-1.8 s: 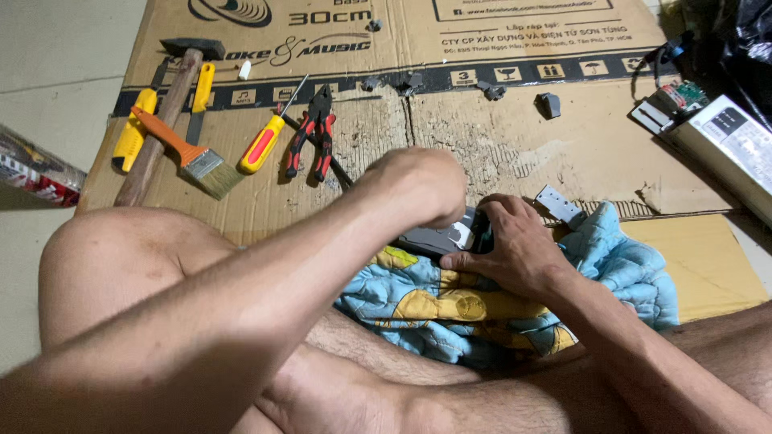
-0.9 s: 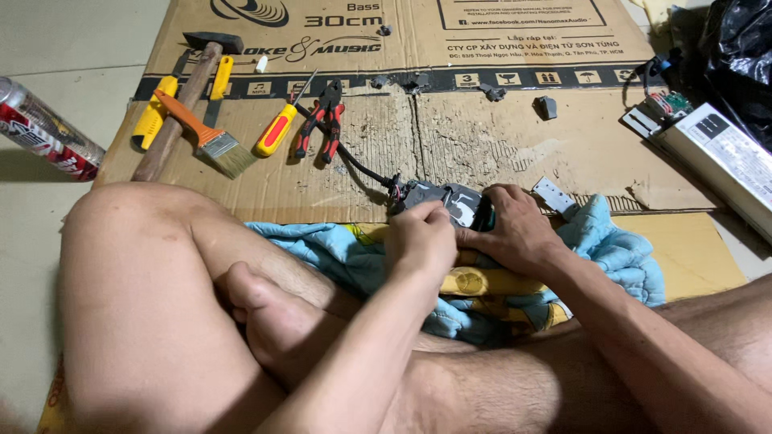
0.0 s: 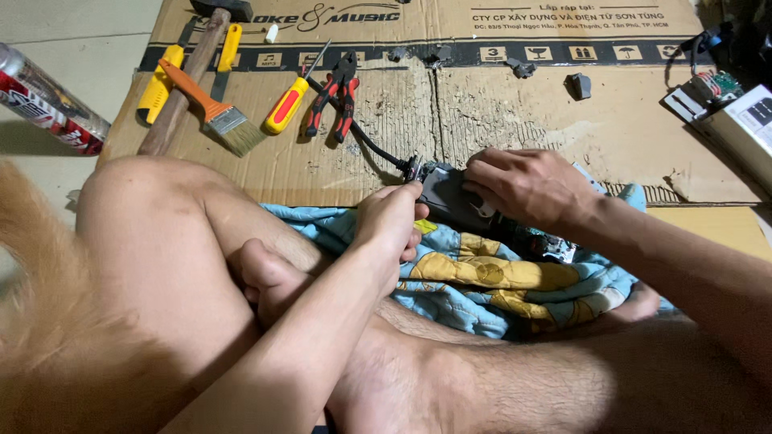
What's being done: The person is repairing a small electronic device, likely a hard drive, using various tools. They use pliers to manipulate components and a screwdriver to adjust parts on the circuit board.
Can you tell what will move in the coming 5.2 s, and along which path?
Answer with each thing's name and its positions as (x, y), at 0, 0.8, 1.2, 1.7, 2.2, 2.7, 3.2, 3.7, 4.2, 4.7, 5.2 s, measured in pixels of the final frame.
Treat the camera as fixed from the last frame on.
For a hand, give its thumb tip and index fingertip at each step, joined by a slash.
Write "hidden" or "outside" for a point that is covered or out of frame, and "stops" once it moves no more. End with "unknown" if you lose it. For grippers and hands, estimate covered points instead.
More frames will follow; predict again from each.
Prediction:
grey electronic module with green circuit board and black cable: (473, 205) (468, 202) (496, 147) (442, 173) (453, 163) (477, 188) stops
red and black pliers: (335, 93) (335, 93) (335, 93) (335, 93) (335, 93) (335, 93) (335, 93) (335, 93) (465, 75) (462, 78) (437, 83)
small amber-handled screwdriver: (413, 187) (415, 184) (411, 178) (378, 188) (349, 171) (410, 189) (387, 176) (390, 198) stops
left hand: (416, 184)/(428, 201) (426, 181)/(424, 189) (422, 179)/(421, 187) (384, 181)/(400, 197) (357, 174)/(347, 168) (411, 190)/(413, 191) (385, 184)/(382, 170) (312, 133)/(315, 119) (502, 120)/(492, 104) (470, 111)/(434, 120) (429, 123)/(405, 78)
right hand: (477, 181)/(473, 178) (446, 230)/(475, 178) (473, 86)/(503, 119) (477, 163)/(435, 123) (491, 196)/(481, 135) (494, 223)/(517, 162) (488, 227)/(511, 163) (486, 226)/(511, 162) (477, 228)/(510, 161) stops

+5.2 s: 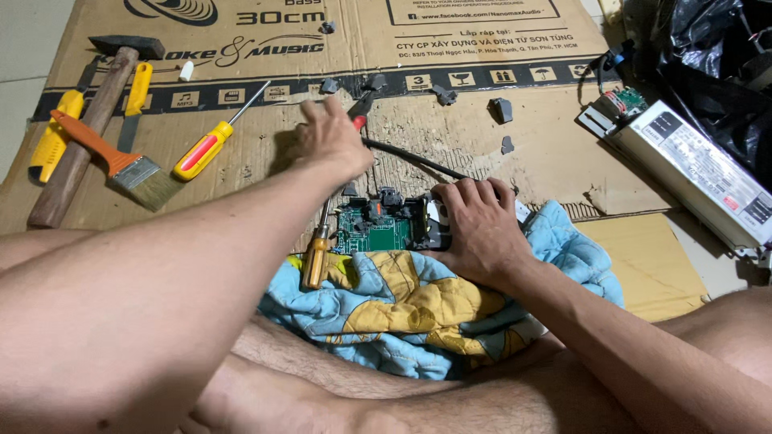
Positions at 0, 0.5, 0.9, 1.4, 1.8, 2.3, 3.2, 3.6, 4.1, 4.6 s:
red and black pliers: (352, 124) (287, 165) (284, 210) (291, 220) (292, 227) (289, 231) (310, 246) (293, 243) (302, 222) (300, 219)
left hand: (358, 156)/(329, 111) (258, 191)/(267, 174) (243, 231)/(274, 185) (283, 238)/(275, 199) (274, 262)/(277, 241) (309, 256)/(291, 248) (333, 268)/(318, 279) (322, 280)/(291, 249) (278, 237)/(274, 215) (282, 240)/(272, 213)
right hand: (415, 259)/(441, 194) (420, 258)/(441, 195) (428, 252)/(440, 194) (432, 256)/(443, 196) (436, 249)/(442, 196) (430, 249)/(442, 197) (437, 250)/(446, 192) (430, 255)/(443, 194) (436, 246)/(448, 194) (432, 248)/(443, 194)

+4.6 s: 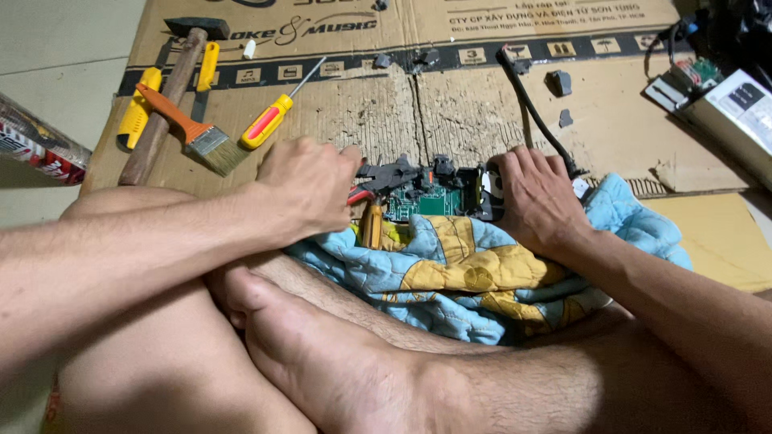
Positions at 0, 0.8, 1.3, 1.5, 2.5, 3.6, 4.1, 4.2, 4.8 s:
grey electronic module with green circuit board and black cable: (468, 194) (469, 190) (480, 179) (482, 183) (463, 179) stops
red and black pliers: (359, 184) (373, 213) (430, 236) (442, 249) (354, 175) (342, 182) stops
small dark electronic component: hidden hidden hidden hidden (496, 169) (432, 194) (431, 203) (432, 198) (427, 197)
left hand: (342, 203)/(334, 178) (405, 180)/(401, 207) (460, 211)/(460, 239) (478, 235)/(485, 267) (363, 155)/(353, 142) (437, 191)/(437, 202) (438, 202)/(428, 210) (429, 188)/(426, 199) (429, 189)/(430, 198)
right hand: (484, 223)/(498, 168) (493, 216)/(498, 167) (477, 208)/(486, 127) (488, 195)/(473, 175) (506, 159)/(472, 155) (419, 198)/(420, 209) (421, 205)/(413, 197) (431, 202)/(423, 183) (424, 200)/(426, 192)

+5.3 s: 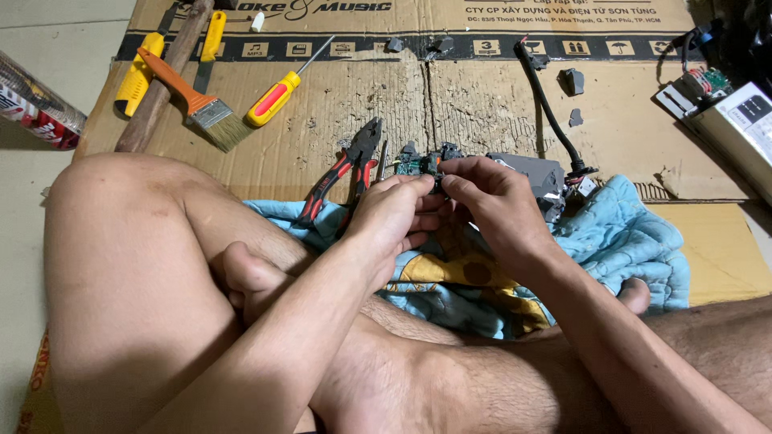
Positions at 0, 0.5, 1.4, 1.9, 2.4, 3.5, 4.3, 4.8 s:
grey electronic module with green circuit board and black cable: (492, 171) (492, 171) (492, 171) (492, 171) (492, 171) (482, 176) (487, 183) (481, 184)
small amber-handled screwdriver: (381, 165) (381, 165) (381, 165) (381, 165) (381, 165) (388, 170) (405, 183) (406, 184)
small dark electronic component: (437, 181) (433, 183) (447, 188) (447, 188) (414, 182) (329, 14) stops
left hand: (434, 179)/(437, 182) (436, 171)/(438, 183) (447, 181)/(447, 178) (450, 177)/(444, 187) (411, 164)/(414, 184) (369, 215)/(370, 185) (384, 195)/(389, 184) (375, 200)/(388, 181)
right hand: (450, 181)/(443, 171) (444, 185)/(437, 187) (445, 189)/(433, 201) (458, 191)/(448, 198) (463, 162)/(453, 153) (465, 187)/(487, 153) (448, 209)/(488, 154) (457, 210)/(488, 159)

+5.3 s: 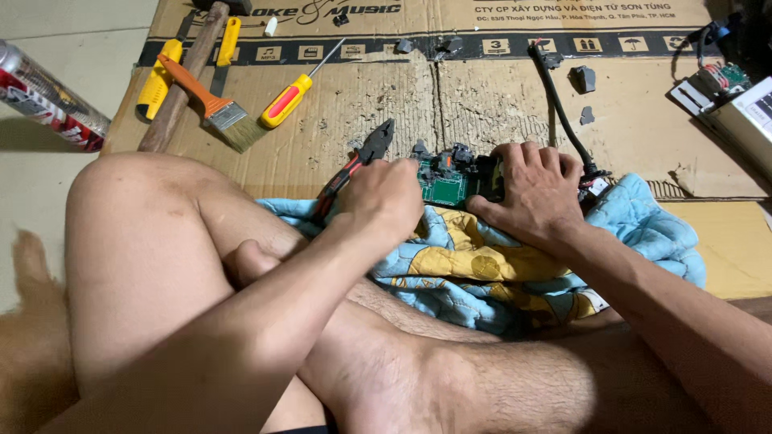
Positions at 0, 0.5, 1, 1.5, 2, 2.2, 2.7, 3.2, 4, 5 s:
grey electronic module with green circuit board and black cable: (480, 181) (486, 185) (484, 185) (482, 183) (478, 181) (479, 180) (486, 183) (483, 186) (485, 186) (467, 190)
small amber-handled screwdriver: (407, 179) (409, 175) (414, 175) hidden hidden hidden hidden hidden (401, 186) (378, 172)
left hand: (409, 182)/(408, 183) (400, 178)/(412, 172) (403, 180)/(417, 181) (410, 188)/(417, 191) (404, 160)/(416, 173) (413, 190)/(419, 188) (426, 160)/(431, 163) (404, 201)/(403, 204) (401, 177)/(405, 170) (366, 170)/(374, 169)
right hand: (473, 204)/(498, 160) (475, 211)/(499, 162) (475, 209)/(500, 161) (474, 208)/(500, 163) (478, 203)/(501, 161) (477, 205)/(502, 162) (478, 211)/(501, 165) (477, 218)/(499, 168) (481, 216)/(501, 168) (434, 159)/(438, 146)

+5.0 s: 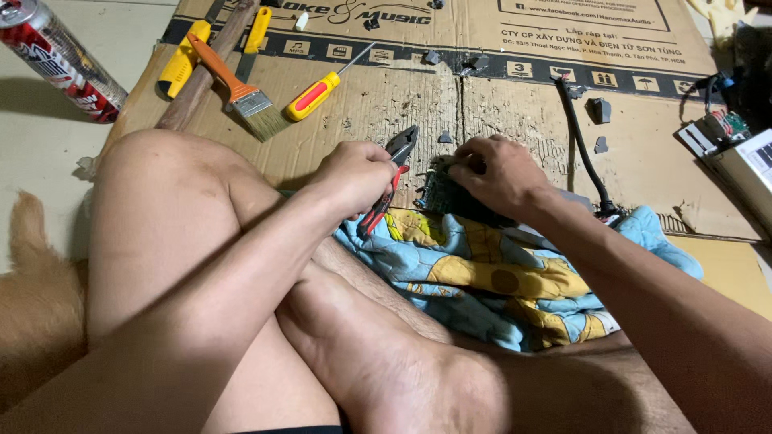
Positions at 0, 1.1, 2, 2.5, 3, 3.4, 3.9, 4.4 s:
small amber-handled screwdriver: (398, 176) (405, 183) (437, 191) (421, 194) (425, 204) stops
left hand: (389, 173)/(394, 173) (395, 174)/(392, 171) (429, 190)/(443, 191) (429, 182)/(431, 184) (424, 206)/(430, 198) (419, 210)/(422, 220) (424, 201)/(433, 205) (431, 201)/(439, 206)
right hand: (452, 170)/(455, 158) (444, 168)/(454, 166) (489, 233)/(537, 173) (492, 237)/(535, 185) (500, 244)/(530, 189) (503, 245)/(529, 190) (505, 245)/(530, 190) (485, 230)/(522, 184)

